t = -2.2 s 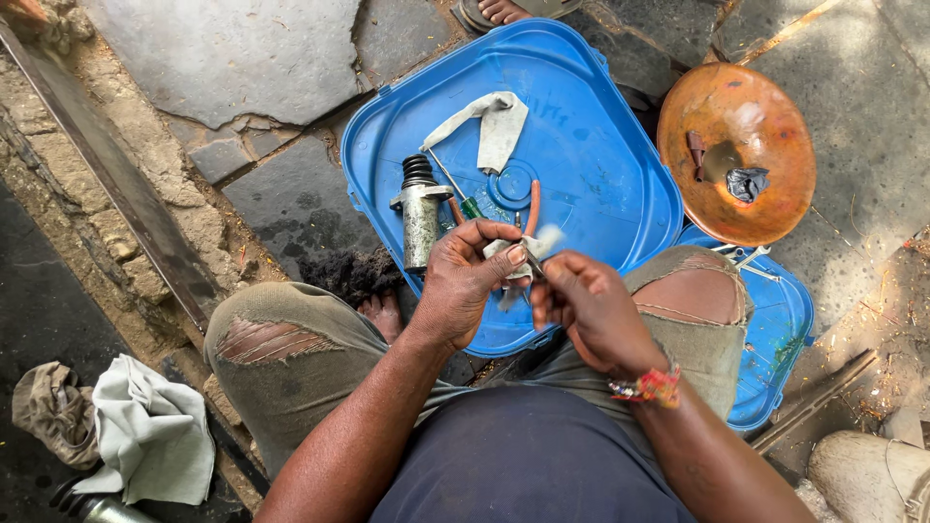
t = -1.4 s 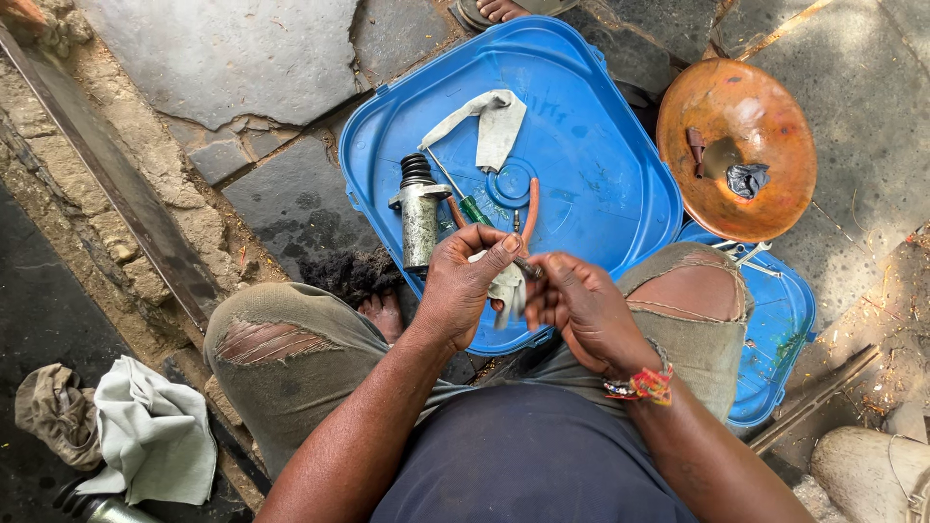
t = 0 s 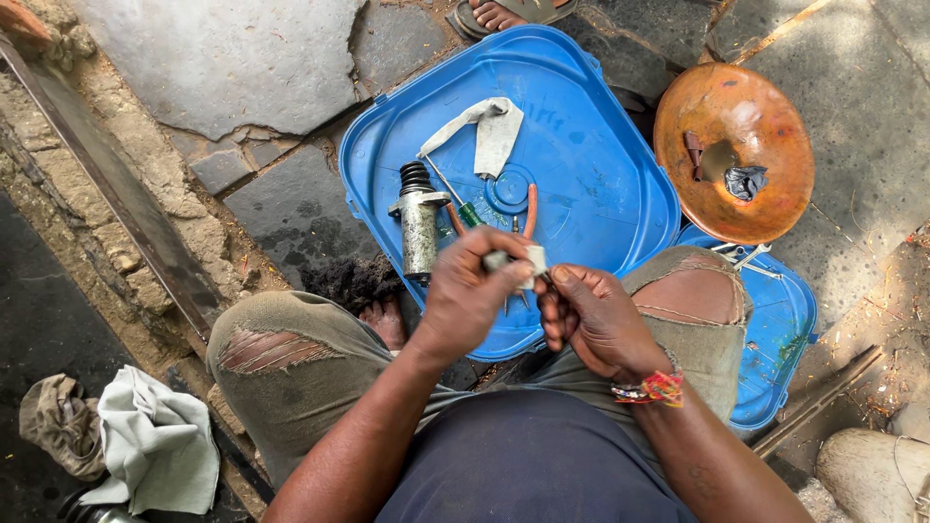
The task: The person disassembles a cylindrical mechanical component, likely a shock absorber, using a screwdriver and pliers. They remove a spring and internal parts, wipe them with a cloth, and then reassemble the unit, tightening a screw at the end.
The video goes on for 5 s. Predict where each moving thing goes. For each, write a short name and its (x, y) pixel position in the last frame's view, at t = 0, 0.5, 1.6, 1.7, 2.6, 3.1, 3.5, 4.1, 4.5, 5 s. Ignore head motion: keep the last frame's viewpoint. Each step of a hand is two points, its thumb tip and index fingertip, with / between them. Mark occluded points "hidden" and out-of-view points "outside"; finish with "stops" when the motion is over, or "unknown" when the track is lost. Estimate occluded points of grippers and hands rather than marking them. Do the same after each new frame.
small grey wiping rag: (523, 264) (509, 269) (484, 267) (485, 265) (507, 289) (505, 287) (503, 278) (513, 293) (513, 298) (502, 310)
long steel bolt: (545, 278) (532, 292) (543, 278) (556, 270) (529, 276) (530, 285) (527, 273) (558, 268) (553, 261) (546, 269)
left hand: (528, 265)/(521, 256) (528, 249)/(517, 256) (483, 229)/(479, 224) (477, 231)/(472, 218) (517, 257)/(506, 235) (515, 254)/(502, 233) (481, 235)/(484, 228) (511, 255)/(521, 229) (525, 265)/(530, 243) (526, 270)/(534, 251)
right hand: (561, 268)/(541, 294) (547, 281)/(529, 312) (545, 295)/(559, 279) (555, 290)/(570, 272) (553, 275)/(535, 298) (543, 277)/(528, 300) (526, 288)/(532, 277) (571, 283)/(578, 264) (564, 274)/(571, 255) (561, 279)/(560, 282)

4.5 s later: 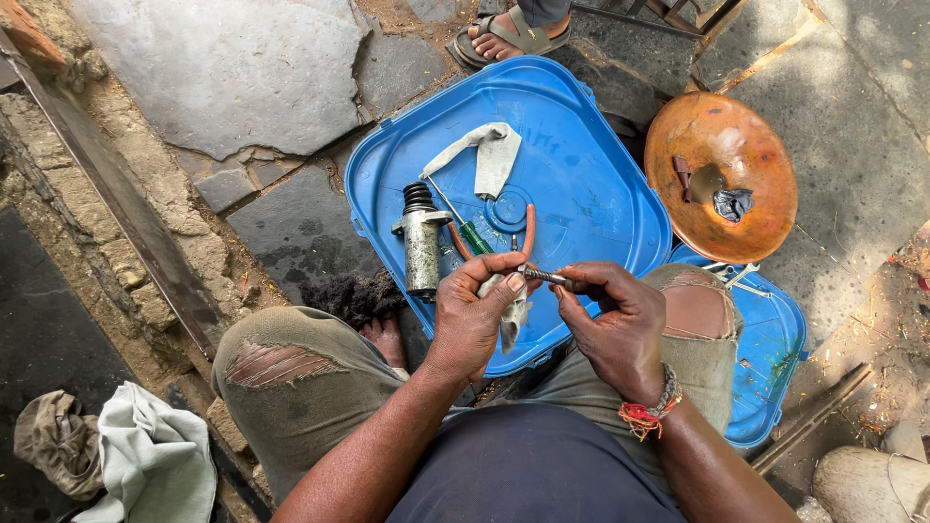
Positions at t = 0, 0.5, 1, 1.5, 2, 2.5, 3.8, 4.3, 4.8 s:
small grey wiping rag: (510, 314) (500, 326) (489, 318) (484, 309) (470, 305) (432, 281) (455, 300) (458, 300) (475, 324)
long steel bolt: (548, 278) (540, 286) (550, 291) (550, 295) (552, 277) (561, 214) hidden hidden hidden
orange-handled pliers and green screwdriver: (497, 241) (497, 241) (497, 241) (497, 241) (497, 241) (497, 241) (520, 228) (807, 268) (702, 300)
left hand: (521, 281)/(525, 261) (522, 286)/(529, 268) (527, 285)/(506, 256) (525, 285)/(509, 266) (477, 246)/(470, 238) (405, 231)/(384, 219) (414, 230)/(417, 236) (438, 229)/(432, 229) (476, 271)/(469, 251)
right hand: (558, 290)/(565, 271) (556, 295)/(555, 298) (569, 298)/(554, 320) (576, 297)/(558, 322) (572, 281)/(558, 301) (566, 215)/(577, 225) (512, 202)/(518, 196) (825, 253)/(819, 255) (687, 322)/(703, 317)

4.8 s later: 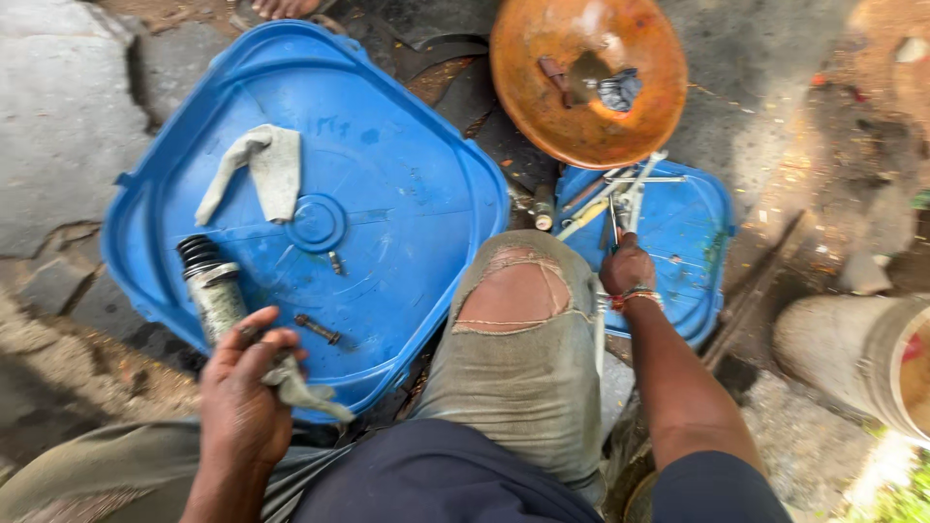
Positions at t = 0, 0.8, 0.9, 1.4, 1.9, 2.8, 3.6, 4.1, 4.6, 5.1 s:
small grey wiping rag: (301, 388) (344, 362) (210, 348) (254, 342) (292, 336) (163, 327) hidden hidden hidden (215, 310)
long steel bolt: hidden (581, 302) (658, 278) (653, 253) (578, 231) (384, 174) stops
orange-handled pliers and green screwdriver: (622, 221) (609, 246) (609, 246) (609, 246) (609, 246) hidden hidden hidden hidden hidden
large blue plastic tray: (312, 221) (312, 221) (312, 221) (312, 221) (312, 221) (313, 254) (360, 258) (373, 265) (381, 259) (376, 249)
left hand: (279, 333)/(275, 308) (387, 356)/(387, 332) (259, 339)/(236, 318) (346, 347)/(310, 329) (327, 320)/(311, 321) (200, 295)/(157, 312) (207, 299)/(256, 293) (235, 293)/(271, 292) (223, 279)/(260, 296) (229, 285)/(220, 301)
right hand: (610, 251)/(626, 239) (599, 290)/(571, 285) (689, 262)/(664, 255) (677, 235)/(666, 230) (359, 246)/(357, 244) (351, 141)/(356, 93) (458, 196)/(464, 199) (468, 209)/(475, 213) (476, 206)/(486, 191) (492, 172)/(504, 149)

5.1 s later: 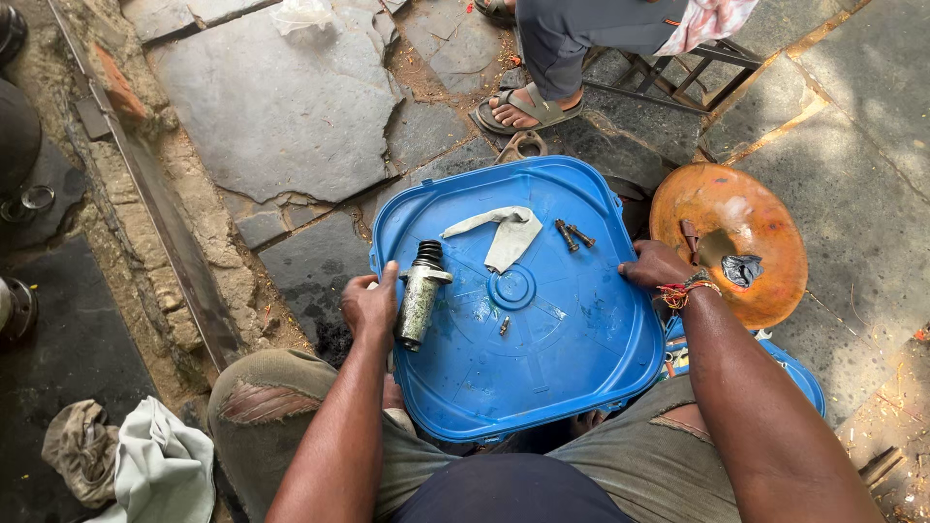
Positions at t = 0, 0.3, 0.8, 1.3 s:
left hand: (396, 271)/(375, 281) (405, 269)/(399, 277) (403, 258)/(410, 271) (417, 266)/(397, 267)
right hand: (620, 269)/(630, 257) (625, 268)/(640, 259) (626, 269)/(641, 260) (561, 232)/(557, 204)

